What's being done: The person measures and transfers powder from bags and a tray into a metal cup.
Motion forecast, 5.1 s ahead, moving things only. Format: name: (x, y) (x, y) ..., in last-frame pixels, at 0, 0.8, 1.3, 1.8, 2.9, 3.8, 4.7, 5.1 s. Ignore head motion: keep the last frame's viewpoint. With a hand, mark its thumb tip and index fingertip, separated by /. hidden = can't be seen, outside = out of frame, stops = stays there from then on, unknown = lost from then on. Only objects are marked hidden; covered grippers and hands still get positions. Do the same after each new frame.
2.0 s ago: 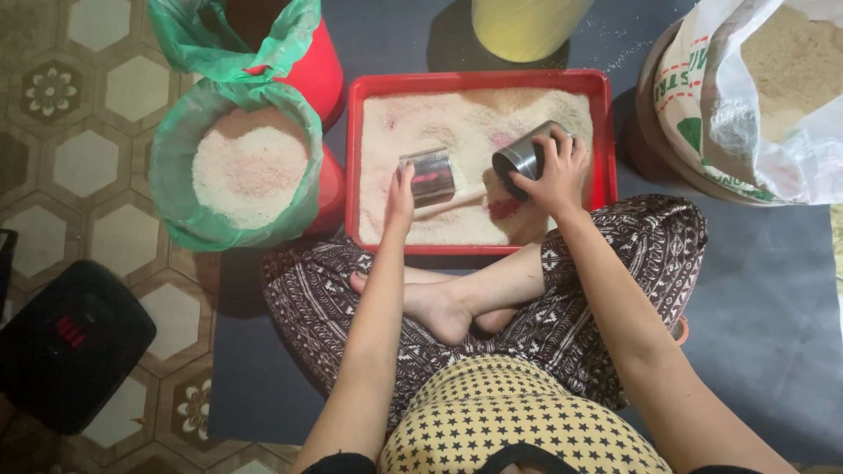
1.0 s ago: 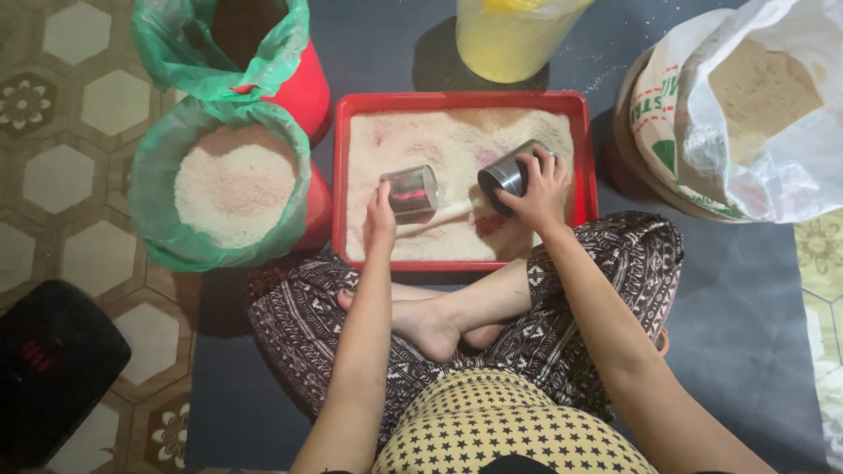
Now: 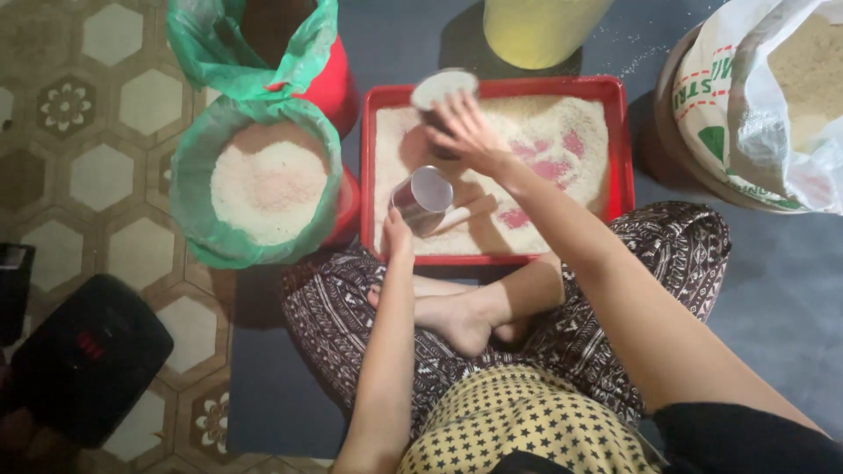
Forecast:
small shiny steel cup: (423, 198) (462, 170) (494, 134) (465, 161) (478, 151) (450, 124) (466, 138) (466, 138)
large dark metal mug: (445, 111) (539, 141) (586, 119) (567, 115) (548, 141) (484, 77) (559, 103) (535, 131)
left hand: (391, 209)/(399, 210) (434, 189)/(437, 195) (463, 145)/(461, 150) (423, 160)/(435, 163) (453, 141)/(440, 144) (460, 153)/(465, 138) (409, 189)/(391, 168) (419, 202)/(402, 178)
right hand: (460, 143)/(424, 125) (548, 183)/(521, 156) (565, 164)/(566, 119) (558, 152)/(557, 109) (551, 139)/(588, 123) (458, 118)/(486, 65) (543, 142)/(565, 95) (528, 172)/(540, 120)

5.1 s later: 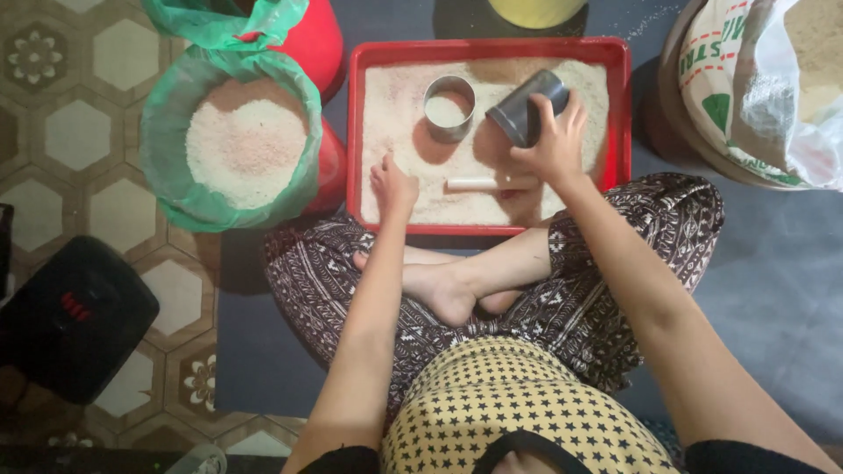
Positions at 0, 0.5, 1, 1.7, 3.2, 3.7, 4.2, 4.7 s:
large dark metal mug: (527, 108) (513, 137) (518, 67) (490, 67) (525, 134) (491, 63) (506, 65) (542, 136)
white leveling stick: (487, 183) (487, 183) (487, 183) (487, 183) (487, 183) (487, 183) (487, 183) (434, 183)
left hand: (407, 180)/(390, 155) (483, 149)/(473, 134) (461, 211)/(467, 192) (427, 189)/(431, 177) (453, 183)/(457, 169) (451, 192)/(460, 182) (432, 185)/(431, 165) (437, 196)/(427, 181)
right hand: (519, 151)/(532, 96) (496, 149)/(537, 113) (495, 105)/(544, 45) (486, 108)/(487, 53) (505, 146)/(555, 112) (478, 114)/(493, 48) (494, 120)/(506, 58) (565, 126)/(583, 129)

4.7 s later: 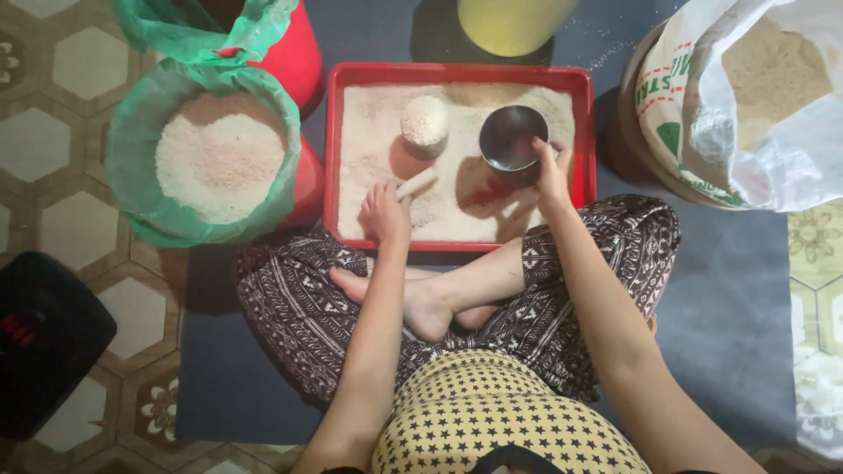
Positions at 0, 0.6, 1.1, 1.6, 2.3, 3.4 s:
white leveling stick: (408, 188) (404, 96) (416, 94) stops
left hand: (413, 202)/(402, 187) (405, 115)/(397, 91) (411, 104)/(409, 85) stops
right hand: (535, 132)/(552, 135) (531, 177)/(554, 149) (674, 296)/(698, 289) (612, 334)/(649, 319) (588, 355)/(610, 353) (556, 389)/(572, 370)

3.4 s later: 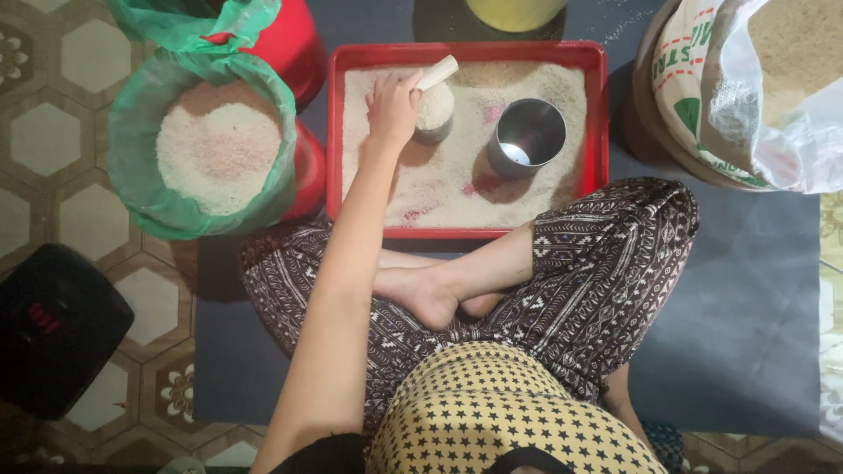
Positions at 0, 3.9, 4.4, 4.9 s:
white leveling stick: (427, 80) (459, 122) (460, 132) (452, 155)
left hand: (417, 92)/(422, 71) (448, 132)/(457, 117) (446, 140)/(458, 127) (441, 169)/(451, 151)

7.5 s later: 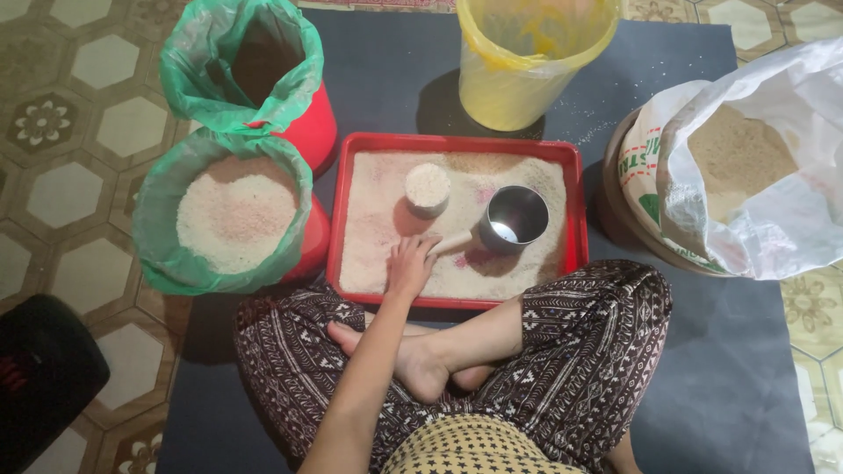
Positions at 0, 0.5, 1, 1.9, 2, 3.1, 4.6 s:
small shiny steel cup: (427, 191) (427, 191) (427, 191) (427, 191) (427, 191) (422, 182) (464, 196)
white leveling stick: (443, 246) (441, 246) (432, 246) (415, 167) (417, 169) (423, 246) (423, 246)
left hand: (435, 257)/(441, 240) (435, 257)/(440, 240) (423, 255)/(429, 238) (412, 179)/(412, 166) (416, 182)/(415, 169) (447, 198)/(404, 154) (475, 218)/(449, 133)

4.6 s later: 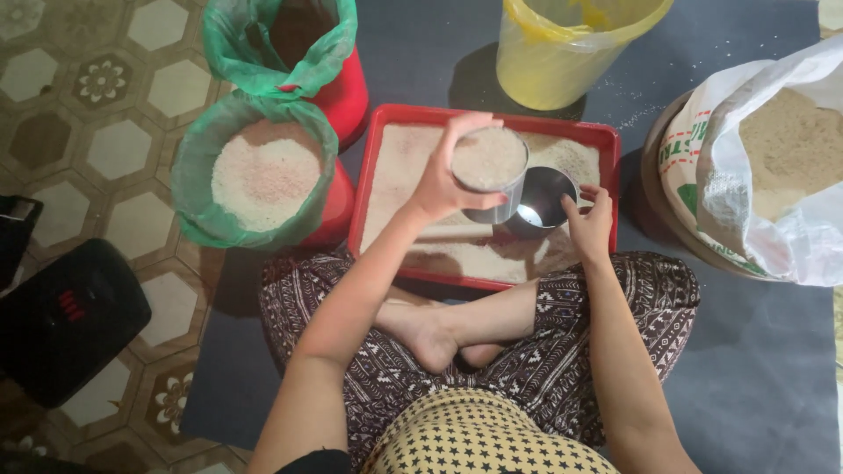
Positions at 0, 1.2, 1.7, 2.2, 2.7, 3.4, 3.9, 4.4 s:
small shiny steel cup: (490, 174) (233, 215) (229, 212) (230, 211) (234, 209) (234, 208) (243, 211) (249, 205)
left hand: (507, 203)/(486, 114) (226, 216)/(248, 165) (214, 206)/(247, 158) (210, 198)/(245, 161) (206, 192)/(236, 160) (183, 168)/(239, 155) (181, 167)/(237, 153) (191, 218)/(239, 196)

